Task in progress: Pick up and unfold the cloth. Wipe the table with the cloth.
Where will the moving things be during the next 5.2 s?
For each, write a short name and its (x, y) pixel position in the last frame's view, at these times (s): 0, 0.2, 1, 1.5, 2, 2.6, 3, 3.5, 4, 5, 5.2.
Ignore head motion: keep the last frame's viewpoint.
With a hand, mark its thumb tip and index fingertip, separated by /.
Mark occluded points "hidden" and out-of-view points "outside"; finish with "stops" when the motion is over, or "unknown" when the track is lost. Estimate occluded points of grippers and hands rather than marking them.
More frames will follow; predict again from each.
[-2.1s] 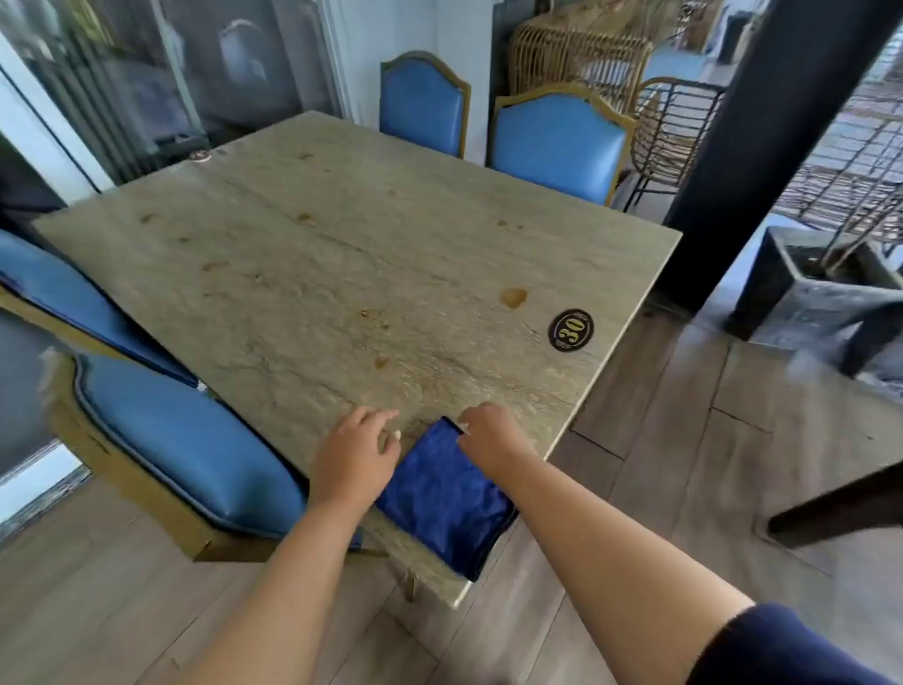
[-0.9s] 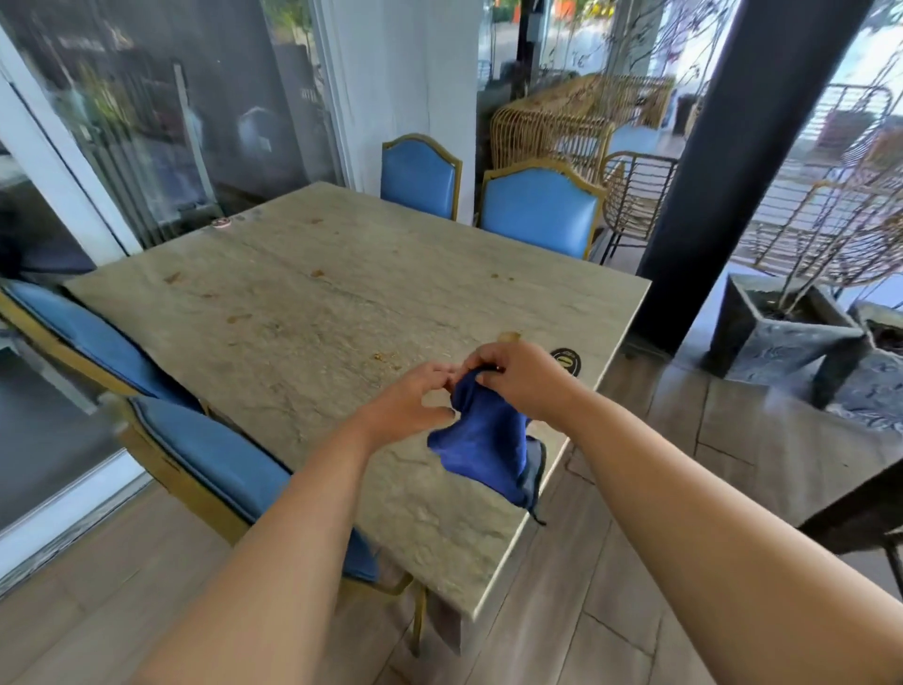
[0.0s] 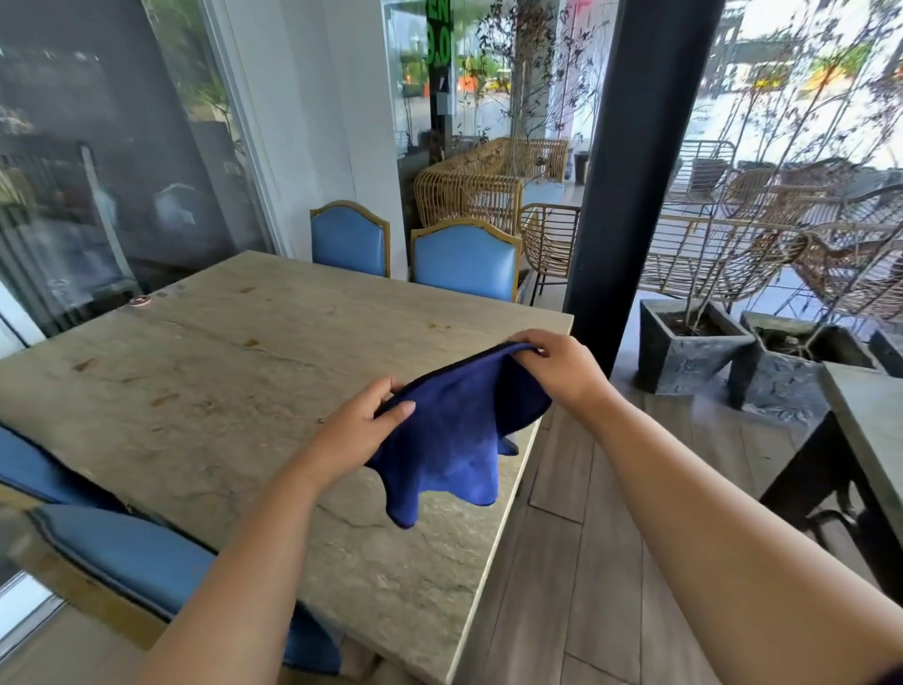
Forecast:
blue and grey cloth: (454, 424) (482, 422) (497, 390) (490, 385) (484, 389) (475, 370) (490, 401) (521, 374) (479, 358) (414, 336) (432, 355)
left hand: (413, 404)/(416, 400) (469, 398)/(453, 382) (464, 384)/(464, 374) (437, 405)/(414, 400) (435, 399)/(407, 396) (434, 401)/(409, 393) (428, 413)/(407, 403) (458, 376)/(447, 363) (455, 371)/(432, 361) (447, 369)/(420, 362) (439, 374)/(412, 374)
right hand: (521, 353)/(504, 353) (541, 335)/(525, 338) (511, 346)/(502, 339) (472, 378)/(478, 353) (480, 380)/(453, 370) (458, 370)/(450, 358) (486, 404)/(465, 395) (512, 375)/(497, 365) (473, 360)/(455, 353) (406, 337)/(392, 328) (439, 358)/(420, 360)

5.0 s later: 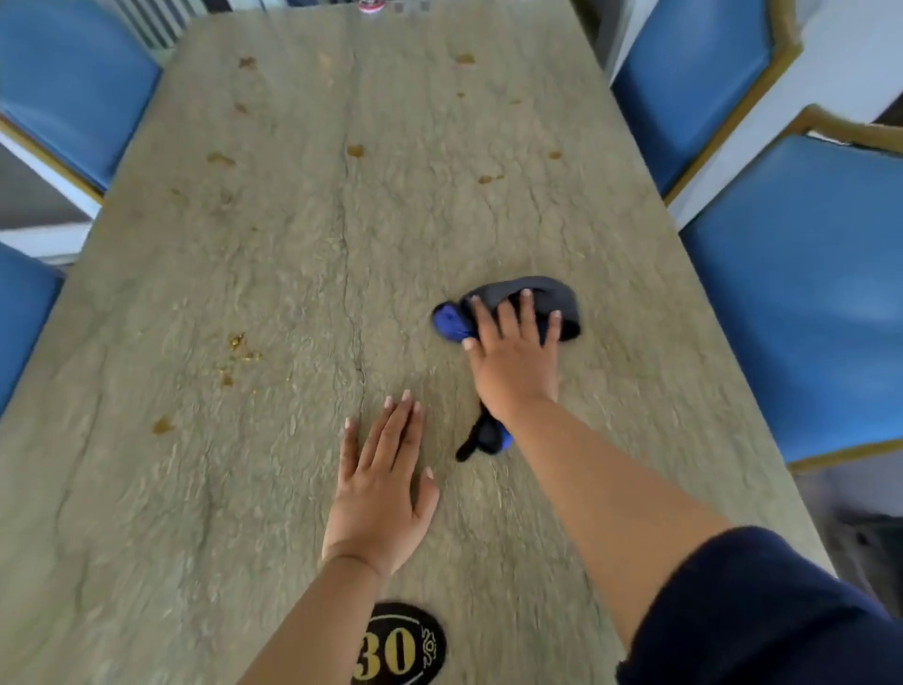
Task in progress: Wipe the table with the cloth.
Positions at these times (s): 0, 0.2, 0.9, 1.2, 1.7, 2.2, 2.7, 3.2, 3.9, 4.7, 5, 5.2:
blue and grey cloth: (505, 339) (480, 402) (617, 464) (574, 599) (727, 638) (649, 463) (554, 310) (550, 288) (665, 473) (662, 515) (814, 607) (784, 598)
left hand: (425, 466)/(412, 404) (405, 459)/(385, 406) (430, 462)/(401, 418) (505, 539)/(494, 485) (571, 550)/(526, 486) (537, 422)/(512, 377) (531, 410)/(482, 367) (518, 410)/(469, 369) (711, 459)/(648, 396) (706, 524)/(654, 463) (863, 618)/(804, 552) (821, 603)/(745, 543)
right hand: (474, 334)/(482, 295) (459, 428)/(437, 393) (590, 468)/(575, 421) (543, 661)/(523, 594) (691, 666)/(677, 588) (614, 474)/(602, 420) (523, 317)/(515, 285) (523, 287)/(515, 254) (723, 440)/(690, 391) (717, 433)/(683, 400) (719, 447)/(680, 406) (731, 447)/(686, 406)

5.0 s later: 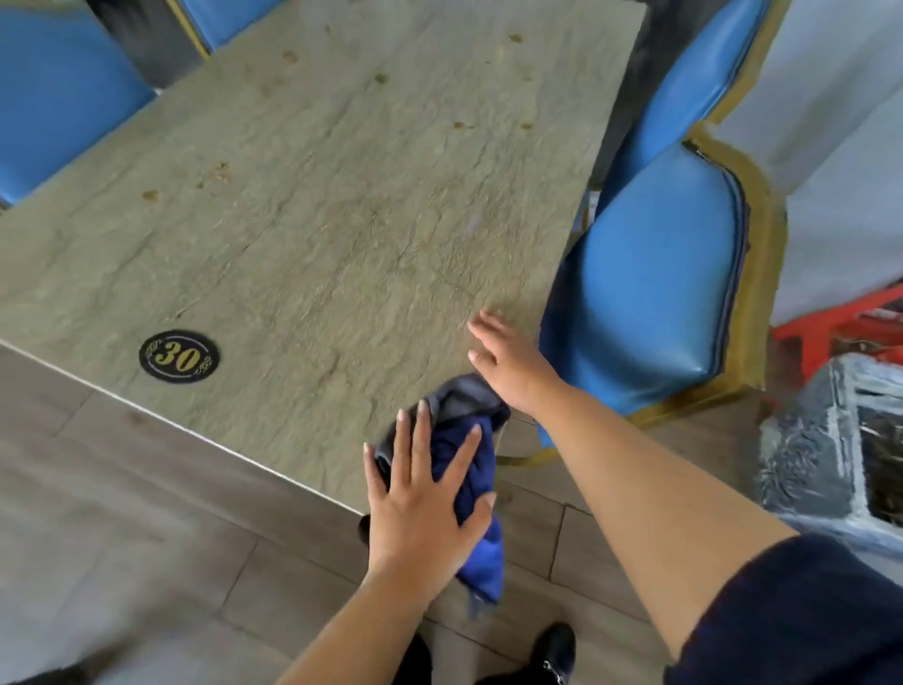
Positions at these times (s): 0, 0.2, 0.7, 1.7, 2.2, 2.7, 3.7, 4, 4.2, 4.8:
blue and grey cloth: (451, 466) (436, 451) (463, 400) (510, 274) (510, 252) (459, 213) (459, 159) (484, 149) (478, 156) (520, 176)
left hand: (485, 494)/(470, 430) (457, 465)/(438, 410) (494, 400)/(462, 353) (544, 277)/(505, 244) (545, 246)/(501, 220) (486, 185)/(434, 185) (446, 189)/(414, 198) (446, 185)/(414, 197) (446, 185)/(414, 197) (457, 194)/(417, 195)
right hand: (472, 349)/(471, 318) (484, 355)/(473, 317) (481, 314)/(467, 296) (494, 213)/(463, 193) (504, 214)/(462, 195) (514, 160)/(485, 164) (445, 177)/(412, 158) (483, 173)/(445, 160) (466, 177)/(432, 156) (523, 203)/(482, 182)

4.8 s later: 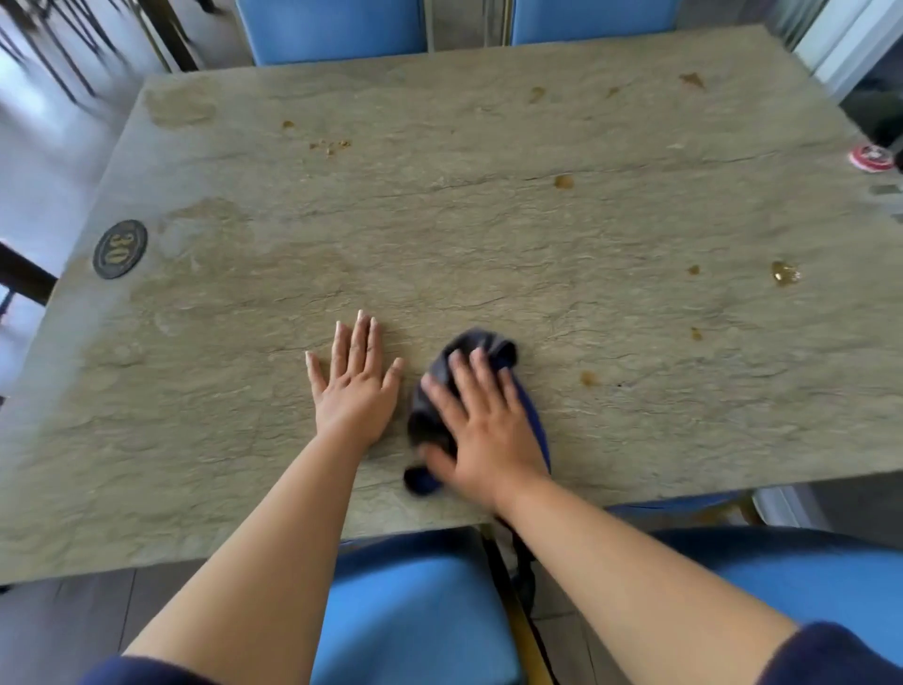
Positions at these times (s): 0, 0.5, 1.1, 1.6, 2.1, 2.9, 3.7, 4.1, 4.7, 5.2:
blue and grey cloth: (474, 417) (580, 388) (601, 331) (618, 331) (700, 364) (759, 338) (832, 365) outside outside outside
left hand: (395, 359)/(370, 318) (484, 364)/(469, 319) (540, 369)/(520, 323) (538, 370)/(517, 324) (561, 367)/(523, 323) (690, 358)/(650, 313) (895, 373)/(828, 309) outside outside outside
right hand: (424, 444)/(432, 377) (522, 397)/(543, 336) (560, 346)/(554, 292) (572, 338)/(578, 286) (649, 373)/(656, 315) (740, 369)/(701, 324) outside outside outside outside

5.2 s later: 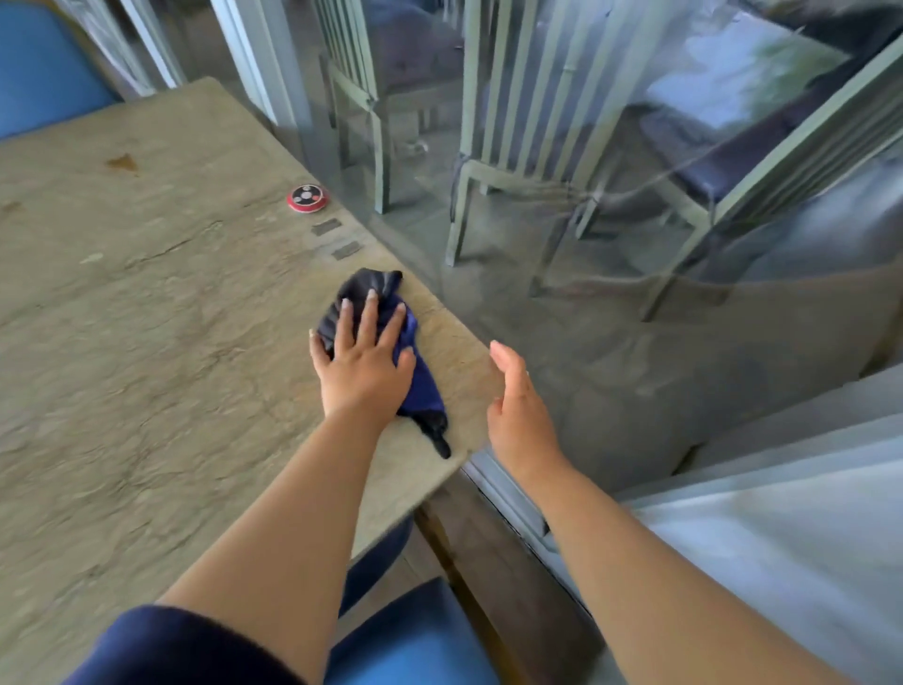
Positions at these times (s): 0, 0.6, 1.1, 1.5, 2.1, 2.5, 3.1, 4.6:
blue and grey cloth: (381, 350) (422, 440) (329, 430) (174, 462) outside outside outside outside
left hand: (408, 346)/(403, 305) (293, 436)/(281, 386) (199, 468)/(199, 418) (4, 549)/outside outside outside outside outside
right hand: (500, 396)/(490, 342) (362, 464)/(389, 410) (257, 460)/(265, 424) (85, 495)/(72, 433) outside outside outside outside

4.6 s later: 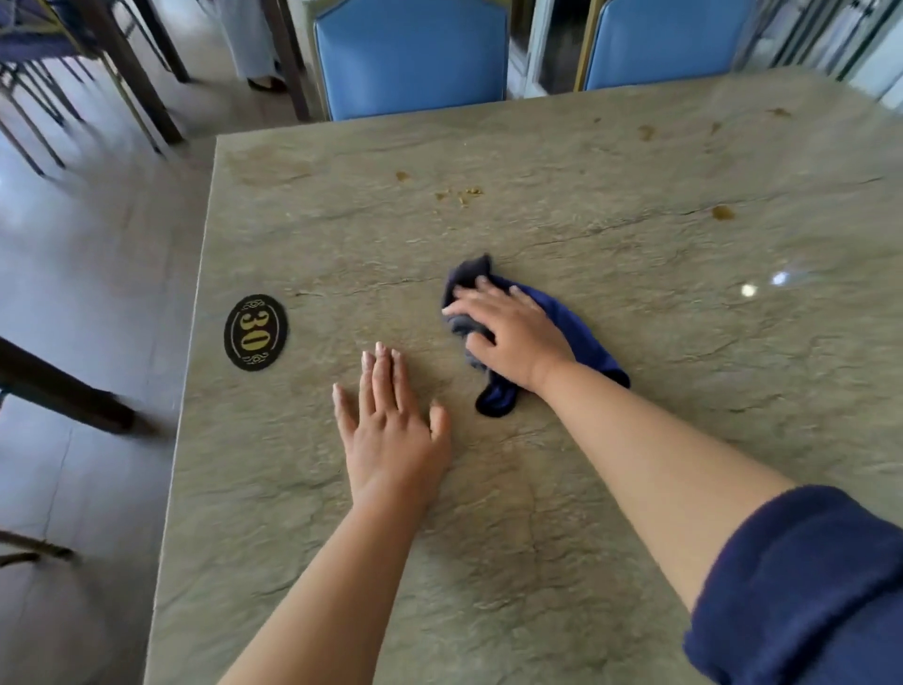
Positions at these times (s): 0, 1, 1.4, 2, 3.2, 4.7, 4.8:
blue and grey cloth: (519, 332) (435, 311) (409, 319) (433, 288) (299, 226) (255, 170) (259, 158)
left hand: (431, 394)/(387, 345) (359, 368)/(341, 310) (347, 373)/(342, 309) (445, 309)/(462, 271) (291, 229)/(331, 214) (239, 169)/(274, 174) (250, 156)/(284, 161)
right hand: (471, 330)/(446, 306) (377, 298)/(372, 263) (465, 382)/(488, 348) (461, 373)/(513, 377) (309, 275)/(363, 296) (289, 197)/(321, 202) (275, 183)/(308, 191)

